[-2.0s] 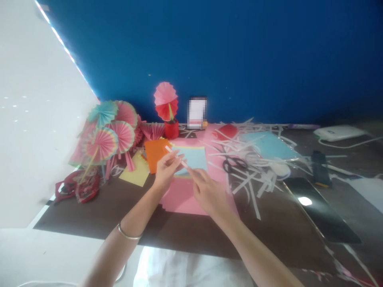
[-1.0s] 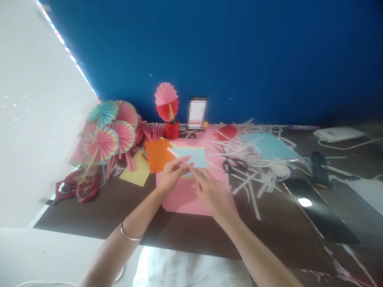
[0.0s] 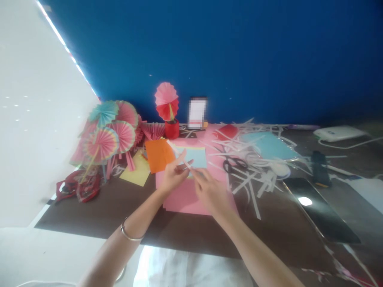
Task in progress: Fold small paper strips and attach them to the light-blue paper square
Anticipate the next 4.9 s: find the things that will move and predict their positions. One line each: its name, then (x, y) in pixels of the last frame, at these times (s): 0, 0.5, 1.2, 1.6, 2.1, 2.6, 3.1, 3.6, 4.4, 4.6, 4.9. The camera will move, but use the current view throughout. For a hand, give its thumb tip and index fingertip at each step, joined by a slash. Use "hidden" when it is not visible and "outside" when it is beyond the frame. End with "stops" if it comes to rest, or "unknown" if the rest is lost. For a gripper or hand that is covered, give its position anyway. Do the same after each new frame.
thin roll of double-sided tape: hidden hidden (204, 178) (205, 180) (206, 183) (206, 184) (205, 185) (203, 191) (192, 190) stops
left hand: (191, 171)/(190, 153) (194, 171)/(189, 150) (188, 163)/(184, 149) (182, 159)/(180, 148) (186, 162)/(181, 145) (189, 164)/(185, 153) (192, 166)/(185, 148) (186, 160)/(179, 146) (191, 167)/(190, 158) (190, 165)/(188, 157) (189, 165)/(188, 155)
right hand: (199, 178)/(189, 168) (200, 179)/(190, 169) (200, 178)/(190, 169) (197, 177)/(189, 169) (201, 172)/(197, 169) (200, 172)/(198, 169) (199, 173)/(195, 170) (198, 175)/(194, 172) (192, 173)/(192, 170) (193, 172)/(194, 167) (198, 169)/(196, 168)

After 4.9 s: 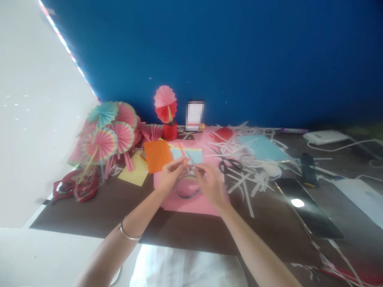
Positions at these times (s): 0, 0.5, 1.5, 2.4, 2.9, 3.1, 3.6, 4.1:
folded orange paper strip: (184, 156) (187, 156) (189, 158) (180, 149) (177, 156) (177, 156) (177, 161) (178, 161)
thin roll of double-sided tape: (188, 187) (188, 190) (187, 196) (191, 194) (194, 193) stops
left hand: (186, 165)/(186, 156) (192, 173)/(191, 158) (193, 177)/(193, 163) (183, 161)/(176, 148) (180, 158)/(181, 160) (179, 157)/(181, 160) (181, 158)/(184, 158) (175, 154)/(185, 156)
right hand: (195, 169)/(193, 168) (197, 174)/(192, 169) (198, 174)/(192, 172) (187, 175)/(186, 178) (188, 175)/(186, 177) stops

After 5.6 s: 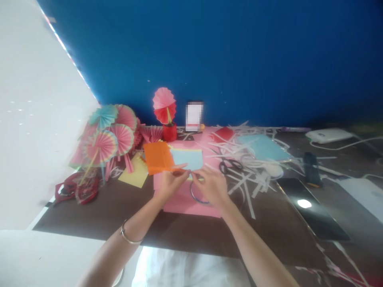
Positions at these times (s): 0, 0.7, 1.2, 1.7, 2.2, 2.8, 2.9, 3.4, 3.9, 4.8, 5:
folded orange paper strip: (176, 167) (172, 166) (171, 165) (170, 166) (171, 167) (172, 163) (178, 165) (189, 173) (205, 158) (205, 165) (202, 168)
thin roll of double-sided tape: (202, 191) (205, 176) (201, 176) (200, 178) (204, 175) (227, 157) stops
left hand: (189, 172)/(187, 164) (190, 165)/(192, 167) (188, 164)/(190, 165) (187, 165)/(190, 167) (189, 168)/(190, 170) (194, 175)/(188, 165) (198, 182)/(192, 169) (200, 196)/(203, 183) (198, 180)/(196, 180) (194, 174)/(193, 176) (192, 172)/(193, 174)
right hand: (194, 173)/(192, 175) (209, 163)/(205, 162) (224, 159)/(208, 160) (205, 163)/(205, 163) (202, 164)/(204, 173) (221, 158)/(223, 155) (214, 160)/(214, 157) (192, 176)/(194, 178) (202, 163)/(204, 166) (204, 163)/(210, 158) (206, 163)/(212, 159)

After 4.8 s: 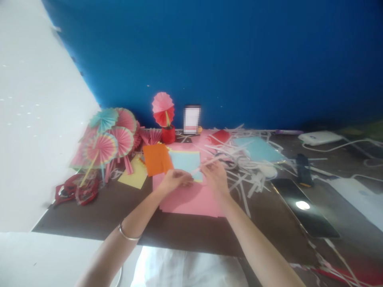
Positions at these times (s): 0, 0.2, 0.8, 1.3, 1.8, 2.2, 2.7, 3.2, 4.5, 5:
folded orange paper strip: (202, 167) (200, 169) (192, 169) (193, 169) (194, 169) (194, 170) (188, 171) (186, 172) (193, 178) (183, 184)
white tape backing strip: hidden hidden hidden hidden hidden hidden (185, 166) (181, 166) (216, 163) (236, 165)
left hand: (192, 175)/(191, 177) (190, 173)/(191, 175) (190, 174)/(192, 174) (191, 176)/(194, 176) (192, 176)/(194, 178) (192, 176)/(195, 179) (189, 176)/(192, 178) (188, 177)/(189, 181) (183, 183)/(182, 189) (179, 184)/(176, 190)
right hand: (201, 164)/(208, 159) (203, 165)/(209, 161) (194, 174)/(187, 168) (194, 172)/(193, 168) (194, 171)/(195, 169) (194, 171)/(193, 171) (194, 173)/(190, 173) (193, 177)/(186, 175) (223, 161)/(222, 162) (245, 163)/(241, 162)

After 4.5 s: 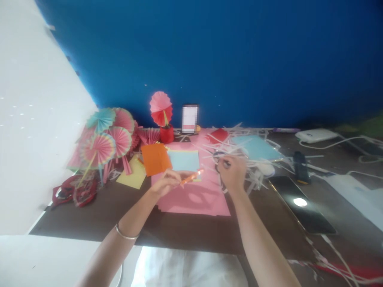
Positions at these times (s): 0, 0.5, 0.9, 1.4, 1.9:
folded orange paper strip: (191, 177) (181, 184) (187, 183) (186, 180) hidden
white tape backing strip: (214, 162) (234, 164) hidden hidden hidden
right hand: (221, 160)/(220, 160) (243, 161)/(239, 160) (196, 175)/(192, 174) (188, 183)/(188, 179) (194, 170)/(198, 175)

